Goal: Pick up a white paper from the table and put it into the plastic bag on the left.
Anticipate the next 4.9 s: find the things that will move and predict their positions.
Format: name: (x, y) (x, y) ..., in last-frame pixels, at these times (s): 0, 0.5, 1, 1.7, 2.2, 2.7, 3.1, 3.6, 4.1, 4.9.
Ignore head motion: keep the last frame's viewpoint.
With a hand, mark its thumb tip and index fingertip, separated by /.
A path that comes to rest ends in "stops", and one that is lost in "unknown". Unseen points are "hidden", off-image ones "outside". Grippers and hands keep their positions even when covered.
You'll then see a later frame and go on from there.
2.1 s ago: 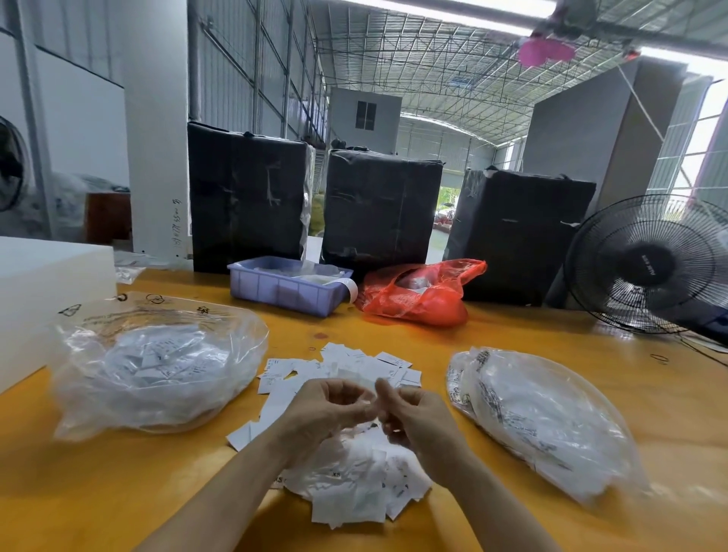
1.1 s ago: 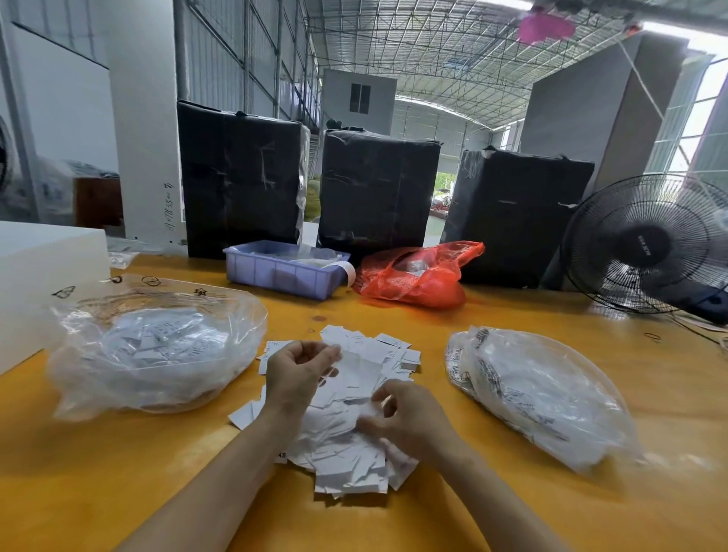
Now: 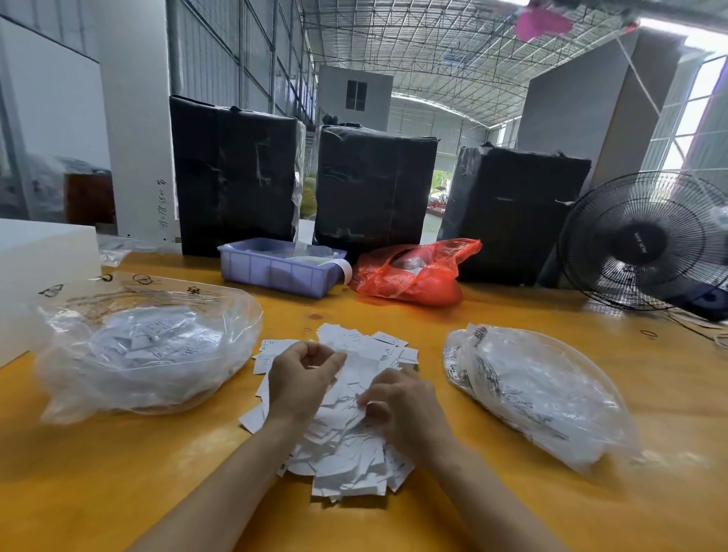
white paper label: (359, 407) (390, 383) (383, 400) (403, 364) (401, 366) (401, 361) (400, 366) (392, 379) (390, 386) (381, 390)
small clear plastic sleeve: (344, 360) (358, 367) (366, 377) (377, 379) (381, 383) (389, 390) (385, 386) (380, 385) stops
left hand: (344, 352)/(334, 357) (362, 366)/(343, 362) (370, 385)/(358, 370) (382, 390)/(371, 370) (390, 397)/(377, 375) (403, 405)/(387, 382) (394, 402)/(381, 380) (388, 400)/(377, 377) (384, 401)/(375, 375) (379, 374)/(371, 361)
right hand: (365, 400)/(351, 391) (403, 376)/(402, 373) (392, 399)/(394, 413) (402, 352)/(411, 344) (398, 354)/(407, 348) (399, 351)/(410, 345) (399, 355)/(409, 350) (390, 370)/(398, 363) (404, 372)/(396, 347) (390, 380)/(396, 365)

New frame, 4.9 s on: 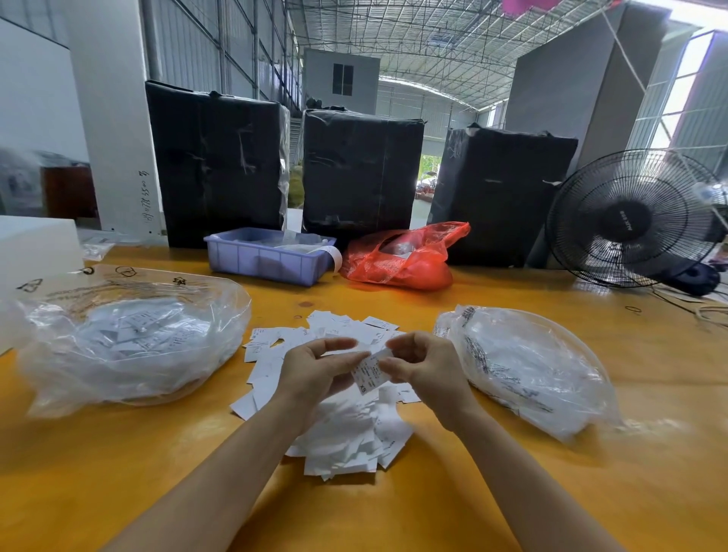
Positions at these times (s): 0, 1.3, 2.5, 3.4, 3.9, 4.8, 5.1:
small clear plastic sleeve: hidden hidden hidden hidden hidden (505, 344) (495, 297)
left hand: (368, 356)/(360, 344) (361, 348)/(366, 355) (367, 361)/(363, 366) (180, 313)/(120, 312) (247, 311)/(232, 292) (294, 345)/(298, 334) (301, 346)/(305, 334)
right hand: (379, 362)/(385, 347) (380, 350)/(371, 351) (390, 345)/(394, 344) (522, 371)/(522, 373) (499, 366)/(512, 373) (504, 345)/(532, 360) (504, 304)/(507, 307)

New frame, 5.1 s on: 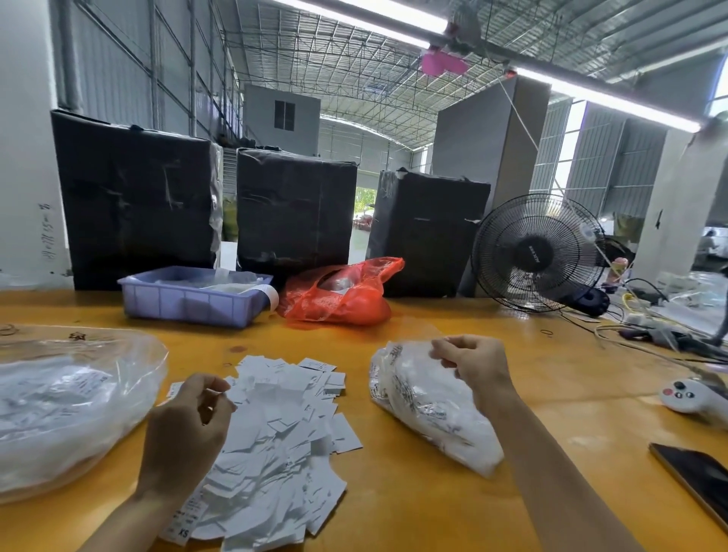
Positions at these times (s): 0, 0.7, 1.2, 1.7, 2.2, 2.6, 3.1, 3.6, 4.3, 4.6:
white paper label: hidden hidden (300, 431) (344, 404) (320, 392) (313, 396) (293, 426) (340, 393) (315, 437) (328, 431)
small clear plastic sleeve: (422, 336) (294, 394) (233, 378) (244, 388) (258, 395) (273, 402) (291, 401) (286, 402) (296, 410) (301, 410)
left hand: (224, 403)/(228, 390) (271, 406)/(254, 391) (252, 391)/(248, 388) (253, 397)/(257, 401) (253, 392)/(271, 406) (270, 393)/(287, 402) (284, 400)/(292, 393) (280, 397)/(280, 403) (292, 403)/(288, 427) (293, 405)/(298, 414)
right hand: (430, 342)/(434, 345) (327, 389)/(320, 388) (301, 434)/(314, 418) (368, 411)/(356, 402) (333, 387)/(326, 397) (332, 395)/(320, 398) (306, 425)/(310, 408) (344, 401)/(347, 364) (296, 414)/(294, 427) (310, 404)/(311, 415)

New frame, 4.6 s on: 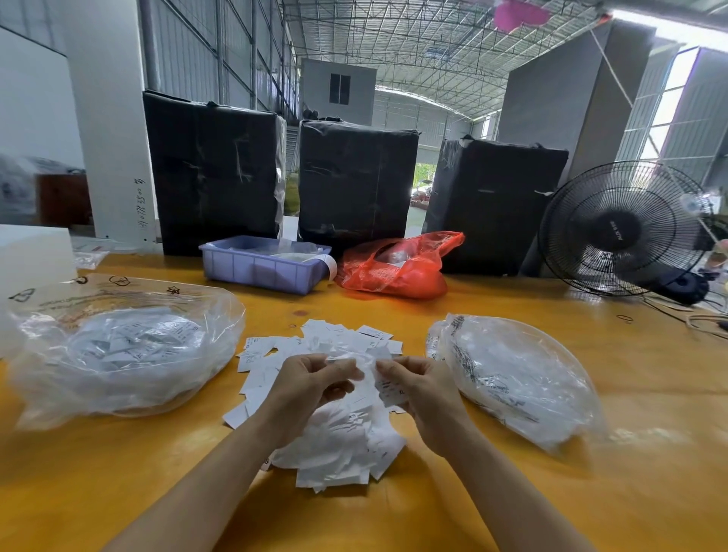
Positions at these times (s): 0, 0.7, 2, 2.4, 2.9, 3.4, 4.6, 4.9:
white paper label: (390, 389) (402, 354) (395, 352) (394, 351) (396, 350) (393, 351) stops
left hand: (359, 363)/(362, 372) (364, 382)/(358, 382) stops
right hand: (374, 364)/(375, 373) (397, 349)/(402, 338) (395, 345)/(400, 350) (394, 342)/(400, 348) (395, 340)/(402, 345) (392, 342)/(398, 348) (397, 349)/(404, 349) (397, 352)/(403, 354)

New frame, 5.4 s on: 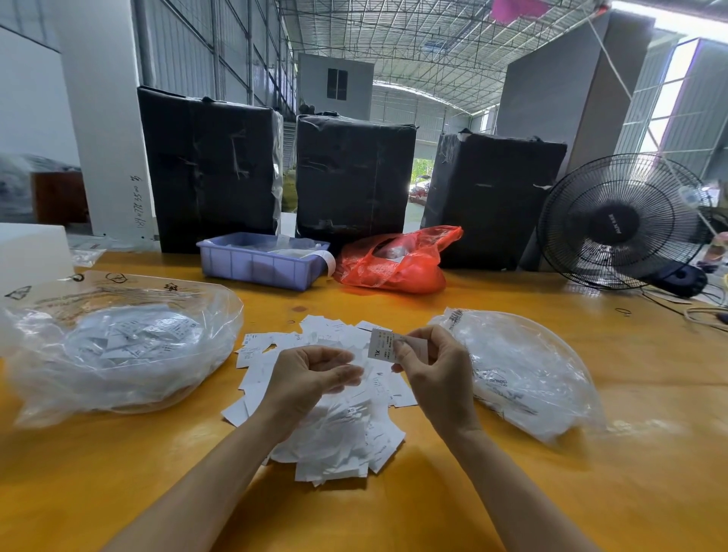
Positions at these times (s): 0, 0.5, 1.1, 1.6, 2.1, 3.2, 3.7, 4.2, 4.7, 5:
white paper label: (395, 348) (385, 357) (387, 350) (385, 348) (385, 344) (363, 377) (346, 385) (346, 368) (358, 364) (341, 364)
small clear plastic sleeve: (362, 363) (362, 365) (364, 366) (370, 371) (371, 372) (360, 380) (346, 385) (346, 368) (358, 362) (341, 362)
left hand: (363, 374)/(354, 358) (362, 372)/(354, 360) (363, 371)/(359, 357) (363, 372)/(370, 364) (364, 373)/(373, 367) (357, 360)/(366, 371) (351, 350)/(361, 365) (350, 339)/(354, 351) (358, 357)/(353, 359) (338, 355)/(330, 358)
right hand: (396, 342)/(403, 344) (387, 353)/(391, 354) (397, 350)/(387, 343) (392, 349)/(385, 343) (393, 344)/(386, 336) (372, 362)/(377, 343) (362, 359)/(356, 364) (370, 350)/(367, 351) (375, 338)/(375, 340) (372, 339)/(367, 336)

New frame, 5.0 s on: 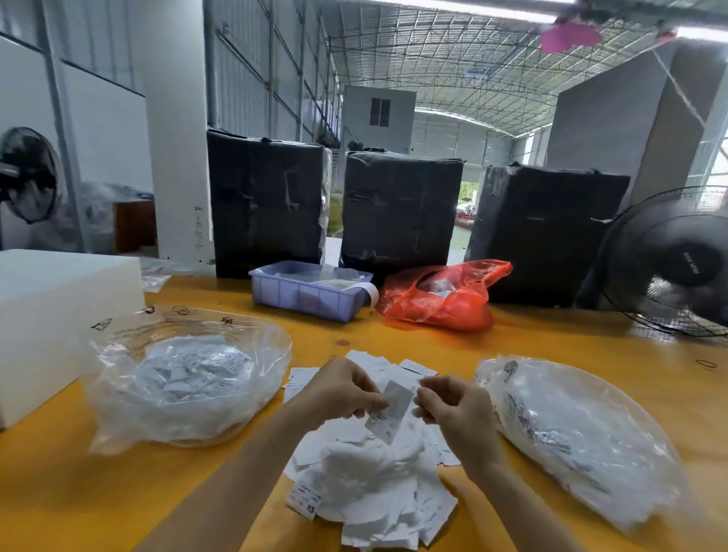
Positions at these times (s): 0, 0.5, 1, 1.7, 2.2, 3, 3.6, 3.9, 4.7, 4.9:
white paper label: hidden hidden hidden hidden hidden (420, 423) (430, 385) (438, 375) (410, 412) (415, 404)
small clear plastic sleeve: hidden hidden (577, 412) (406, 403) (373, 392) (374, 391) (382, 394) (386, 397) (399, 394) (398, 395)
left hand: (386, 403)/(378, 407) (184, 361)/(171, 356) (365, 359)/(359, 329) (413, 418)/(404, 397) (370, 393)/(366, 396) (363, 383)/(365, 392) (376, 391)/(375, 397) (371, 398)/(384, 400) (396, 389)/(395, 395) (384, 393)/(388, 394)
right hand: (421, 389)/(417, 386) (564, 417)/(575, 413) (585, 417)/(579, 435) (400, 412)/(400, 430) (389, 438)/(400, 430) (433, 405)/(431, 411) (439, 430)/(425, 403) (438, 396)/(432, 398) (409, 402)/(396, 419) (418, 406)/(415, 392)

